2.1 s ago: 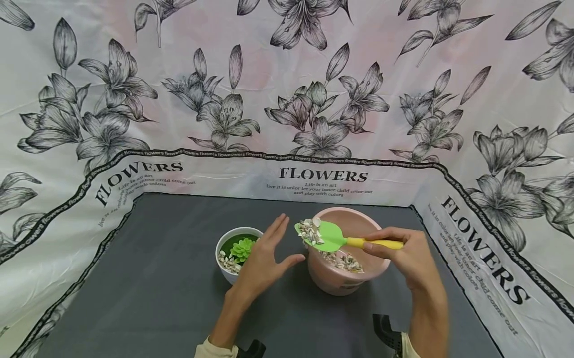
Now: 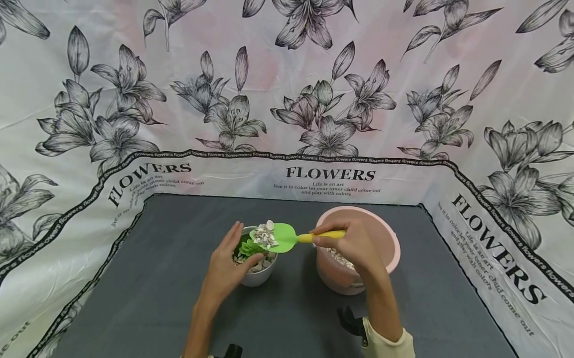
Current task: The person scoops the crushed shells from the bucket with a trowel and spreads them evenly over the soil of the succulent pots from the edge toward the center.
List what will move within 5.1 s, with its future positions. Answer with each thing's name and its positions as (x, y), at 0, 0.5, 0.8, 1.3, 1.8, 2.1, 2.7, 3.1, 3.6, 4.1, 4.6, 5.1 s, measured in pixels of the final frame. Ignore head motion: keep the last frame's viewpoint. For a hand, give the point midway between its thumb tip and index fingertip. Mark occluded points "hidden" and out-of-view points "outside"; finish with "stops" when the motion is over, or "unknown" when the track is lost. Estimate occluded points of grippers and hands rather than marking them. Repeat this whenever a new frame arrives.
green trowel with yellow handle: (293, 238) (277, 242) (272, 245) (263, 247) (259, 244) (257, 242) (257, 238) (260, 237) (276, 235) (302, 234) (330, 235) (347, 235)
left hand: (257, 238) (248, 245) (248, 252) (248, 262) (250, 258) (248, 262) (248, 261) (246, 262) (244, 249) (256, 238) (281, 238) (298, 237)
right hand: (318, 237) (299, 238) (290, 240) (276, 242) (273, 242) (269, 242) (272, 240) (276, 238) (296, 236) (323, 237) (353, 239) (371, 239)

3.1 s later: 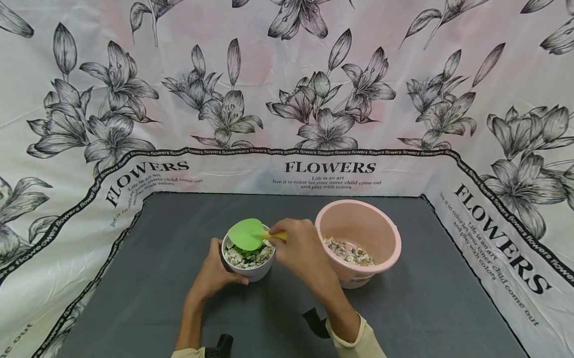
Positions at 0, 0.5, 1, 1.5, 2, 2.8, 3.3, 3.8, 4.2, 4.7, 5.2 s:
green trowel with yellow handle: (257, 235) (274, 232) (300, 231) (328, 231) (346, 230) (373, 235) (365, 241) (357, 243) (353, 243) (359, 241) (377, 239)
left hand: (246, 259) (243, 246) (254, 236) (279, 235) (296, 234) (321, 234) (335, 241) stops
right hand: (274, 235) (294, 233) (322, 233) (352, 234) (370, 234) (390, 237) (382, 246) (374, 244) (367, 241) (378, 241) (401, 243)

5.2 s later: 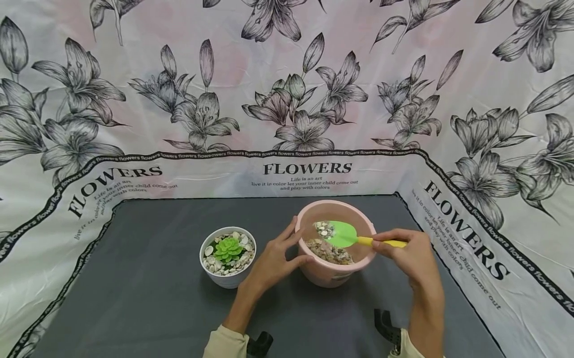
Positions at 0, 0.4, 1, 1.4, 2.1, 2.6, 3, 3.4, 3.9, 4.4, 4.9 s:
green trowel with yellow handle: (354, 238) (357, 237) (340, 236) (330, 235) (311, 233) (294, 235) (271, 241) (255, 245) (244, 247) (234, 249) (223, 245)
left hand: (312, 241) (310, 239) (291, 238) (282, 239) (265, 239) (250, 239) (233, 243) (219, 250) (228, 260) stops
right hand: (377, 240) (380, 238) (365, 237) (356, 237) (336, 235) (319, 235) (293, 238) (276, 241) (262, 243) (247, 246) (244, 255)

